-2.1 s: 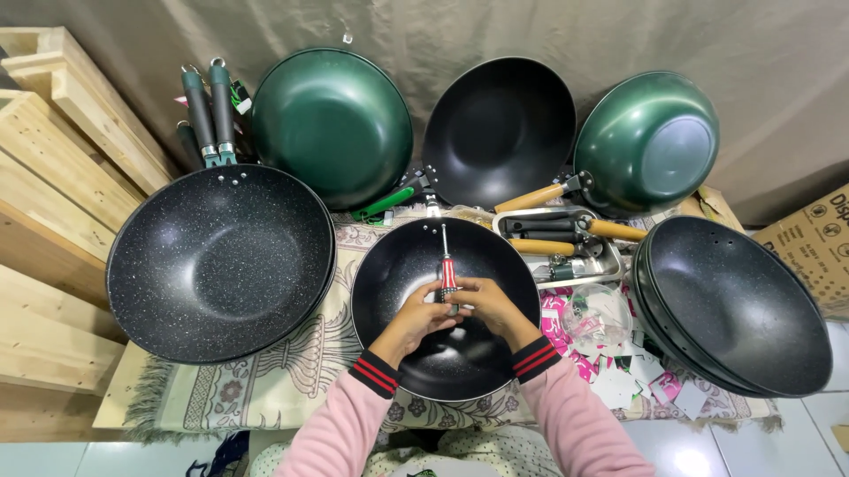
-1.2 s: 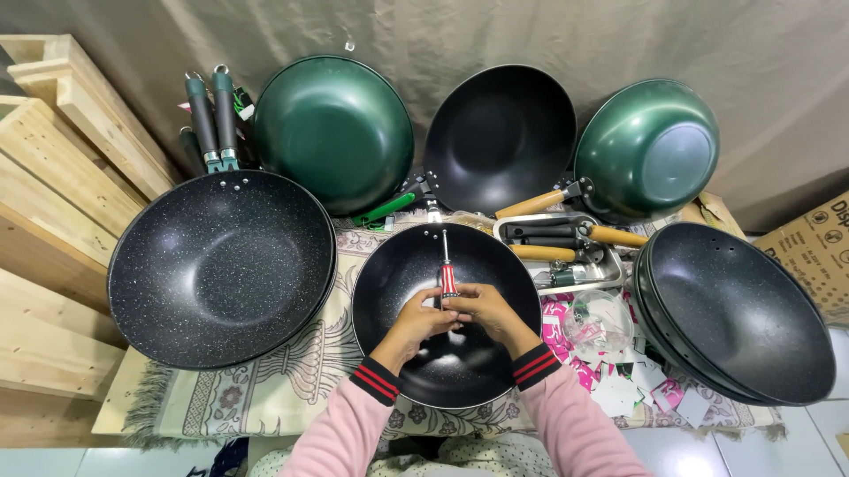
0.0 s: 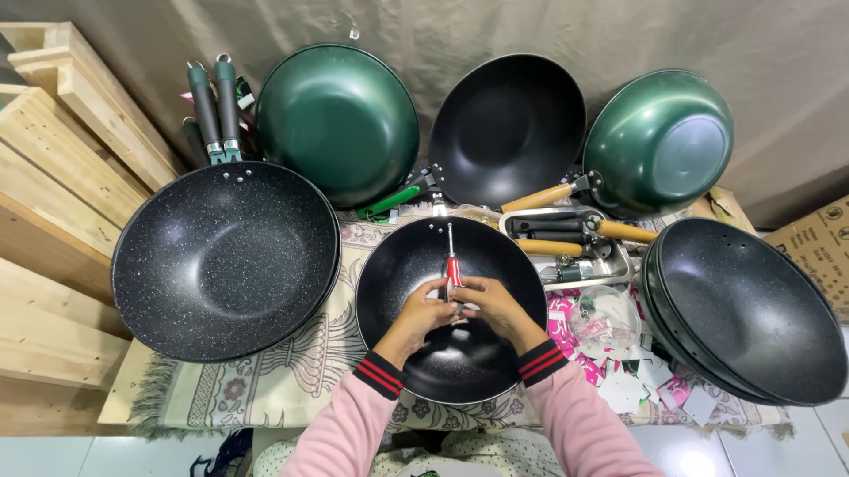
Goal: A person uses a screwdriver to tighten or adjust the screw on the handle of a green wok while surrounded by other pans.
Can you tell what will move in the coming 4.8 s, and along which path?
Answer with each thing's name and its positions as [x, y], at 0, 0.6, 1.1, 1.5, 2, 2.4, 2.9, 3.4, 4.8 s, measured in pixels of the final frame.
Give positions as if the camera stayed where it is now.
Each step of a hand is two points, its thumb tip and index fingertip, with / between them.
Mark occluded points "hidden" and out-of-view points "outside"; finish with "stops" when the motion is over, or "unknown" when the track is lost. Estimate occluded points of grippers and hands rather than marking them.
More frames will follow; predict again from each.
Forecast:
red and white screwdriver: [452, 266] [448, 265] [449, 264] [447, 264] [449, 264] [452, 264] [528, 233] [591, 250] [622, 253]
black wok with metal handle bracket: [451, 310] [451, 310] [451, 310] [451, 310] [451, 310] [451, 310] [451, 310] [451, 310] [428, 331]
left hand: [455, 304]/[443, 280] [457, 300]/[444, 276] [461, 302]/[442, 276] [456, 296]/[441, 275] [458, 297]/[438, 274] [465, 301]/[444, 272] [526, 278]/[515, 237] [468, 265]/[466, 241] [486, 261]/[479, 245]
right hand: [447, 294]/[449, 284] [448, 293]/[450, 280] [444, 290]/[447, 278] [447, 286]/[450, 274] [445, 286]/[449, 276] [444, 285]/[448, 277] [502, 249]/[518, 234] [527, 254]/[542, 241] [532, 317]/[537, 321]

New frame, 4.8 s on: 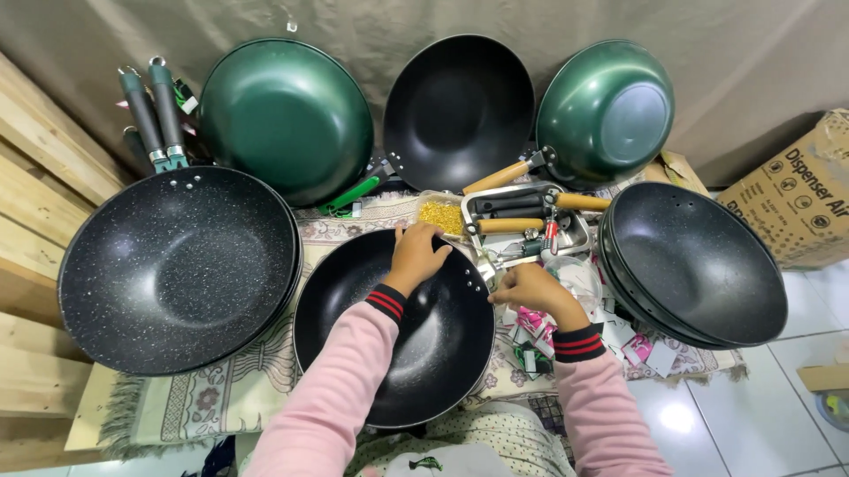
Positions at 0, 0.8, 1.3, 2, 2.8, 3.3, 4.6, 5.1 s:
black wok with metal handle bracket: [394, 327] [399, 326] [399, 326] [399, 326] [399, 326] [399, 326] [390, 382] [391, 378]
green handle end cap with long bolt: [533, 246] hidden hidden [481, 224] [472, 254] [472, 251] [547, 229] [543, 203]
left hand: [448, 250]/[441, 235] [492, 255]/[492, 255] [492, 247]/[499, 241] [471, 250]/[467, 244] [472, 270]/[474, 270] [473, 266]/[472, 273] [426, 280]/[410, 270] [431, 278]/[420, 269]
right hand: [496, 300]/[503, 304] [519, 239]/[517, 240] [518, 244]/[512, 242] [495, 196]/[488, 196] [486, 221]/[479, 209] [484, 231]/[480, 216] [572, 212]/[579, 207] [523, 192]/[518, 192]

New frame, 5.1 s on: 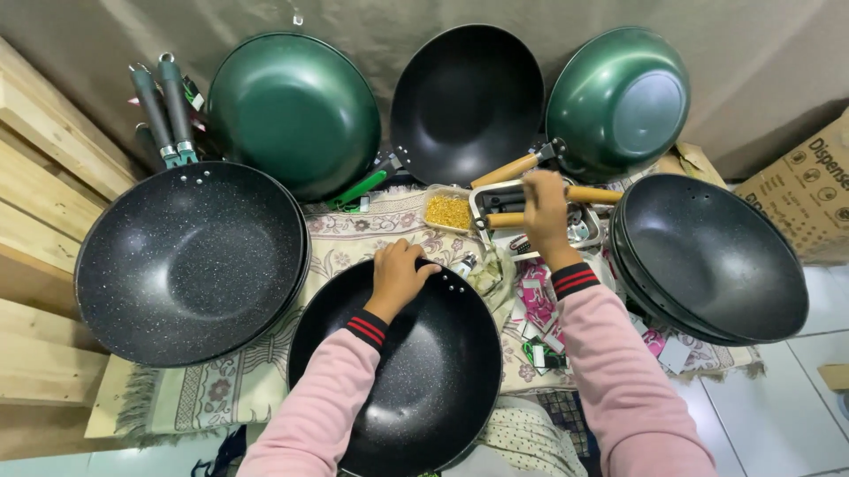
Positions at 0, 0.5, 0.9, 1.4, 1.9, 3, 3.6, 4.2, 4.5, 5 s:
green handle end cap with long bolt: [547, 192] hidden hidden hidden hidden hidden [553, 237] stops
black wok handle grip: [505, 200] [517, 197] [512, 188] [509, 188] [485, 196] [508, 224] [491, 224] [476, 226] [474, 228] [467, 231]
left hand: [434, 268]/[423, 259] [490, 234]/[492, 228] [499, 234]/[499, 211] [495, 224]/[493, 212] [462, 222]/[454, 192] [481, 277]/[460, 257] [461, 265]/[446, 256] stops
right hand: [527, 181]/[521, 181] [521, 206]/[516, 201] [499, 207]/[530, 196] [507, 190]/[517, 181] [526, 179]/[531, 164] [529, 202]/[525, 210] [499, 208]/[522, 196] [478, 207]/[498, 192] [479, 208]/[497, 194] [466, 218]/[484, 199]

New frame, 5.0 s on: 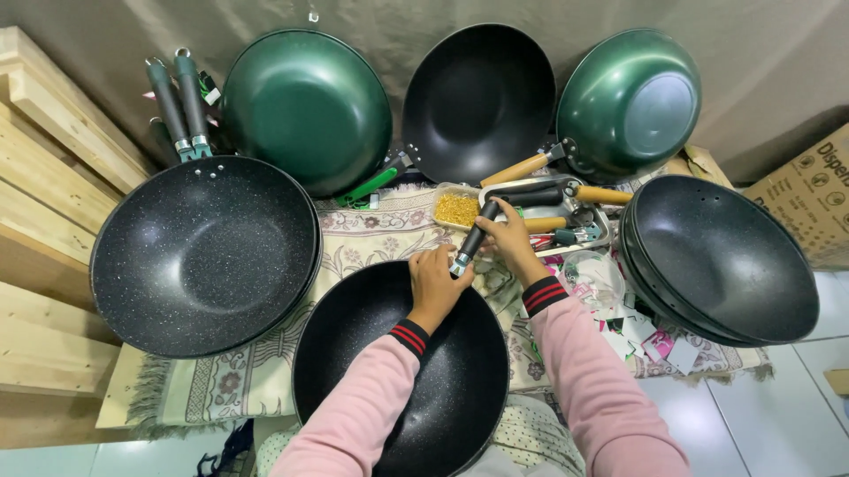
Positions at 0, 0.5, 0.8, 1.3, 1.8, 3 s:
green handle end cap with long bolt: [564, 237] [564, 237] [557, 238] [545, 240] [522, 238] [542, 227]
left hand: [471, 264]/[454, 250] [472, 257]/[454, 258] [488, 256]/[486, 238] [511, 266]/[513, 260] [507, 224]/[522, 235] [484, 246]/[460, 218]
right hand: [477, 217]/[494, 198] [498, 223]/[508, 199] [555, 237]/[557, 220] [560, 247]/[554, 224] [537, 248]/[527, 230] [563, 205]/[553, 194]

